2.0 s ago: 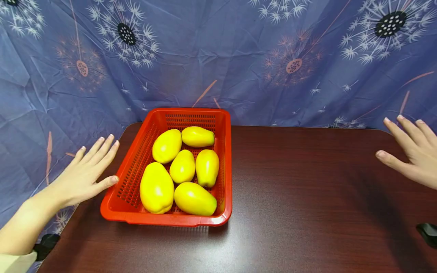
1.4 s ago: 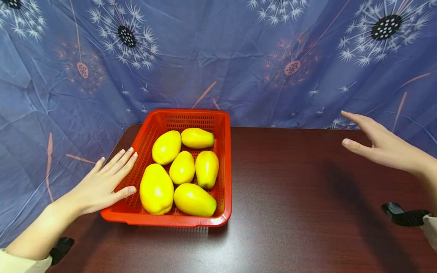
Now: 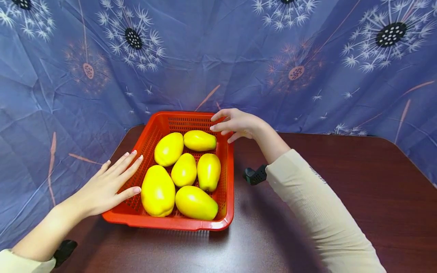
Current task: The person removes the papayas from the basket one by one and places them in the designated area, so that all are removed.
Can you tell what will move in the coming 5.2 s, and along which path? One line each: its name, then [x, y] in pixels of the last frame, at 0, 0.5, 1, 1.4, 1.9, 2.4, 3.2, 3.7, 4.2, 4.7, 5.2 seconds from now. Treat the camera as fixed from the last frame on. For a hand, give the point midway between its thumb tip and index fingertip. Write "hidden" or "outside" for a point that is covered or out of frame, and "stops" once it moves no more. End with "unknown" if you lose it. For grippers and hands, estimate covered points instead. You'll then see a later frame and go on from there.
yellow papaya: [209, 171] [209, 171] [209, 171] [209, 171] [207, 168] [206, 169] [204, 160] [207, 153] [213, 152] [232, 145] [254, 144]
right hand: [215, 125] [205, 135] [203, 150] [203, 161] [201, 158] [197, 161] [197, 150] [203, 139] [212, 135] [234, 128] [256, 128]

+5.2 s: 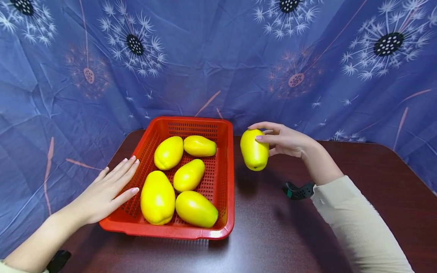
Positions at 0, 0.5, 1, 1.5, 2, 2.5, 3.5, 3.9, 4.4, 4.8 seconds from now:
yellow papaya: [254, 149] [263, 153] [259, 161] [256, 155] [255, 148] [254, 145] stops
right hand: [256, 134] [266, 139] [261, 149] [258, 144] [259, 137] [259, 134] [258, 136] [263, 131] [260, 114] [230, 121]

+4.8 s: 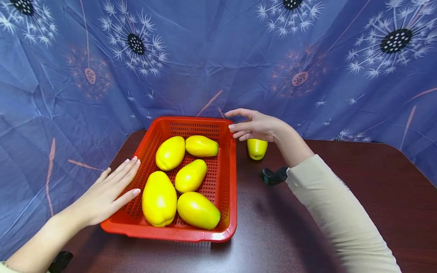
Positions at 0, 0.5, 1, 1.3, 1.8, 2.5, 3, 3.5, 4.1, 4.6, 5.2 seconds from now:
yellow papaya: [190, 176] [190, 176] [190, 176] [190, 176] [185, 177] [188, 175] [188, 163] [200, 144] [218, 133] [234, 130] [258, 131]
right hand: [232, 121] [203, 137] [196, 157] [194, 168] [181, 168] [182, 169] [186, 155] [199, 136] [220, 123] [238, 119] [262, 122]

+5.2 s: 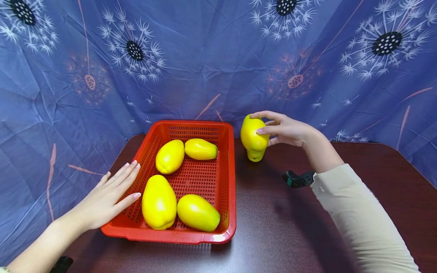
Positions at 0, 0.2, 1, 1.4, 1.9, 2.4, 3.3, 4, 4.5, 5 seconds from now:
yellow papaya: [255, 133] [262, 135] [282, 150] [284, 156] [283, 159] [281, 153] [278, 148] stops
right hand: [258, 124] [266, 126] [285, 142] [286, 150] [286, 151] [285, 145] [283, 141] [282, 141] [288, 132] [274, 115]

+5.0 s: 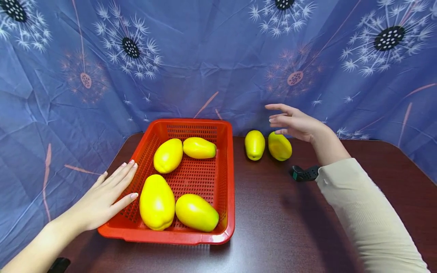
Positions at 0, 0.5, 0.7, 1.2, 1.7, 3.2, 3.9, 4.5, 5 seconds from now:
yellow papaya: [197, 212] [197, 212] [197, 212] [197, 212] [197, 212] [191, 206] [189, 199] [188, 195] [182, 183]
right hand: [273, 113] [225, 120] [206, 129] [185, 157] [182, 190] [184, 200] [182, 194] [181, 189] [177, 174]

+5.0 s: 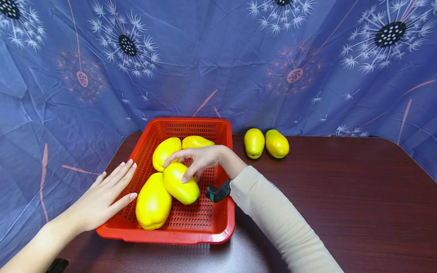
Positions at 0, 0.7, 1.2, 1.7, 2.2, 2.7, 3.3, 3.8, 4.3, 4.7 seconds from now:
yellow papaya: [181, 183] [193, 151] [220, 141] [245, 138] [264, 138] [285, 141] [305, 154] [304, 160] [303, 157] [301, 151]
right hand: [176, 174] [194, 138] [223, 127] [249, 124] [269, 124] [291, 127] [311, 140] [310, 149] [310, 145] [307, 140]

